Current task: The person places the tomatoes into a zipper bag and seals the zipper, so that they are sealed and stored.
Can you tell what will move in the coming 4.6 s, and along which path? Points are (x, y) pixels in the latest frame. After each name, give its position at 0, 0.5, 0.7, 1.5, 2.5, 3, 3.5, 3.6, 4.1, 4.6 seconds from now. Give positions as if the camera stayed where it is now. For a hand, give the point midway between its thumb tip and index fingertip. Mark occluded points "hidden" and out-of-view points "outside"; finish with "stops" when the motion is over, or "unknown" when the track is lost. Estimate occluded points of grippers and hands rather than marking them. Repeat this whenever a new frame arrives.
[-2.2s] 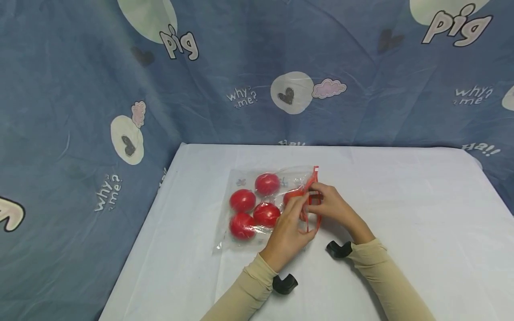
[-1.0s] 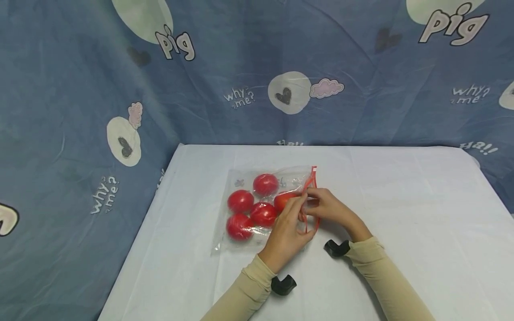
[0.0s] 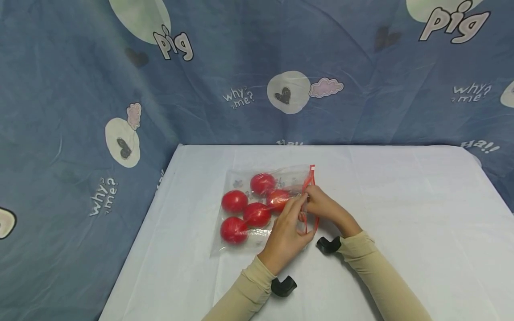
left hand: (303, 211) (303, 211) (303, 211) (304, 211) (304, 212) (304, 212) (304, 211) (304, 211) (304, 206) (293, 198)
right hand: (294, 205) (288, 201) (288, 200) (286, 198) (285, 197) (288, 198) (284, 197) (288, 203) (292, 193) (306, 202)

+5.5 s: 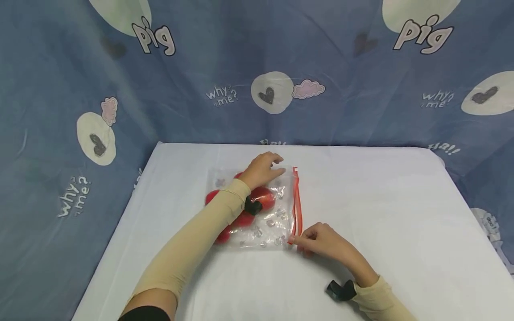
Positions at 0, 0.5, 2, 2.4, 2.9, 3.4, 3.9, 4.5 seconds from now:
clear zipper bag with red seal: (251, 209) (250, 210) (273, 216) (277, 218) (277, 212) (278, 208) (280, 207) (281, 204)
red tomato with yellow patch: (263, 199) (263, 199) (278, 198) (274, 200) (266, 203) (266, 198) stops
red tomato: (243, 181) hidden (251, 200) (250, 212) (247, 222) (247, 217) (251, 218) (253, 218)
red tomato: (215, 199) (215, 199) (250, 231) (261, 240) (270, 242) (269, 235) (275, 234) (278, 232)
red tomato: (221, 234) (221, 234) (275, 257) (296, 258) (305, 249) (301, 239) (306, 237) (309, 233)
red tomato: (243, 216) (243, 216) (280, 227) (288, 226) (290, 220) (289, 213) (294, 211) (295, 209)
left hand: (277, 164) (287, 170) (256, 151) (240, 156) (225, 155) (227, 151) (228, 151) (231, 164)
right hand: (289, 245) (288, 247) (334, 208) (332, 182) (323, 162) (318, 160) (311, 170) (310, 165)

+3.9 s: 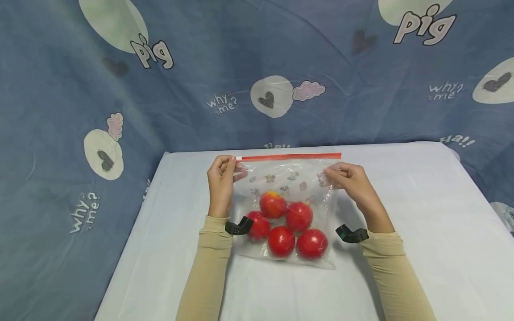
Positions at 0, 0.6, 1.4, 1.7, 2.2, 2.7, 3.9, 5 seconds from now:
left hand: (229, 158) (233, 171) (229, 159) (227, 156) (225, 155) (223, 154) (225, 155) (227, 157)
right hand: (316, 172) (314, 168) (315, 172) (316, 169) (318, 167) (325, 145) (234, 150) (227, 156)

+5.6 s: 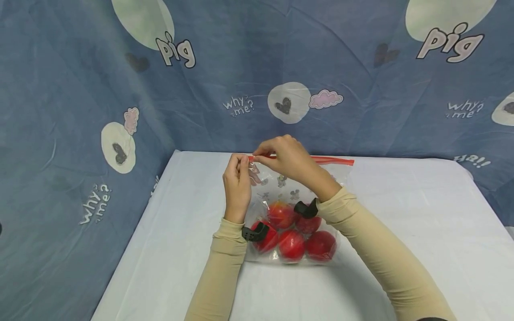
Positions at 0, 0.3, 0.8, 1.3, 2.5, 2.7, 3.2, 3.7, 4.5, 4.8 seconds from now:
right hand: (247, 158) (249, 157) (247, 160) (251, 160) (259, 161) (260, 162) (266, 162) (270, 163) (279, 164) (283, 165)

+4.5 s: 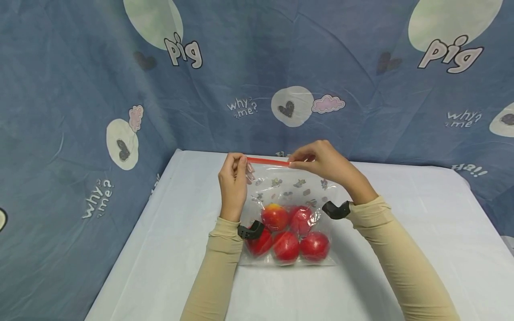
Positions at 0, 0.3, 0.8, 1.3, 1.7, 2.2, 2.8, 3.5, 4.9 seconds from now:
right hand: (282, 166) (285, 167) (289, 166) (294, 166) (297, 166) (299, 165) (301, 166) (306, 167) (315, 169)

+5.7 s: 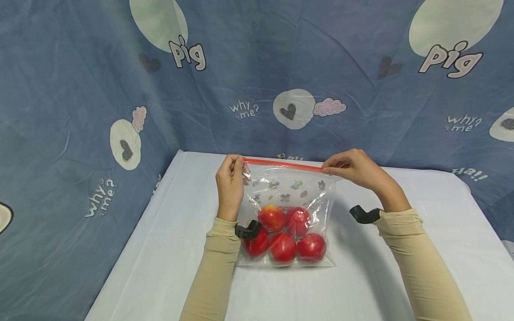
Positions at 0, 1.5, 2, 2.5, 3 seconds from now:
left hand: (237, 160) (237, 160) (242, 160) (241, 160) (243, 172)
right hand: (315, 171) (327, 174) (324, 172) (319, 169) (315, 176)

